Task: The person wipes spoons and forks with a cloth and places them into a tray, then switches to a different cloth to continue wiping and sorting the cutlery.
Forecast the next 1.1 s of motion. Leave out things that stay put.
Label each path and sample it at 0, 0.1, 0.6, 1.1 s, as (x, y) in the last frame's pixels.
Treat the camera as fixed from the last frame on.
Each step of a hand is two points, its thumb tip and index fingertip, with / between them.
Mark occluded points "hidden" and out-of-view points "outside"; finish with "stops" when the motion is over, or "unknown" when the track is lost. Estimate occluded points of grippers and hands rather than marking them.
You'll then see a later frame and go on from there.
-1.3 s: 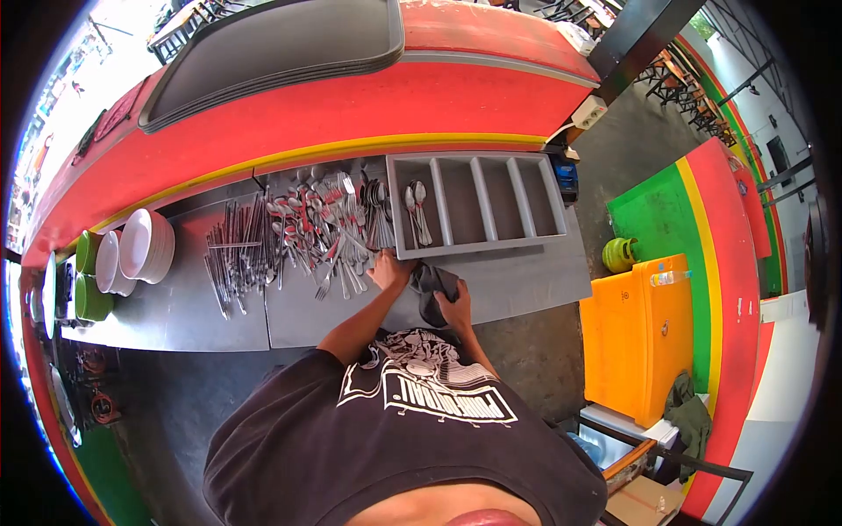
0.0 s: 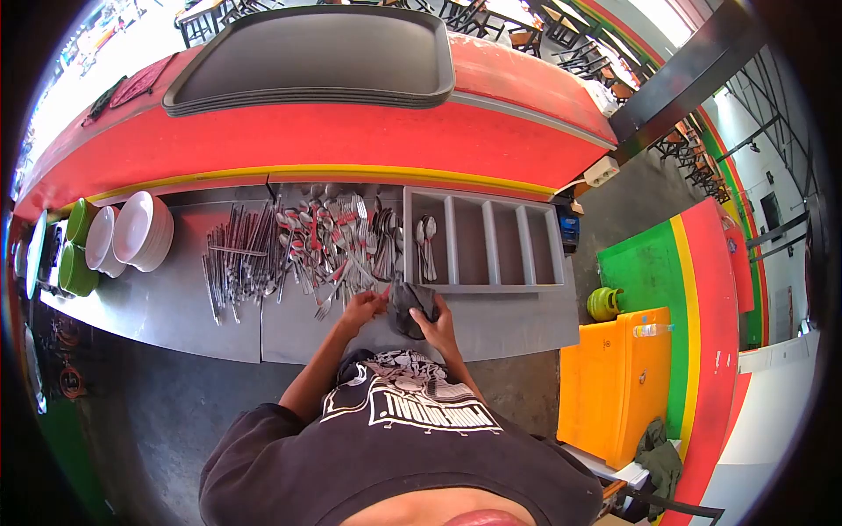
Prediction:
dark gray cloth: (410, 308) (411, 308) (398, 308) (436, 285)
metal spoon: (387, 295) (387, 301) (395, 278) (418, 309)
left hand: (381, 297)/(385, 301) (381, 306)/(386, 307) (394, 325)/(395, 321) (410, 341)/(406, 341)
right hand: (413, 310)/(420, 296) (409, 312)/(416, 298) (394, 317)/(406, 296) (433, 286)/(450, 276)

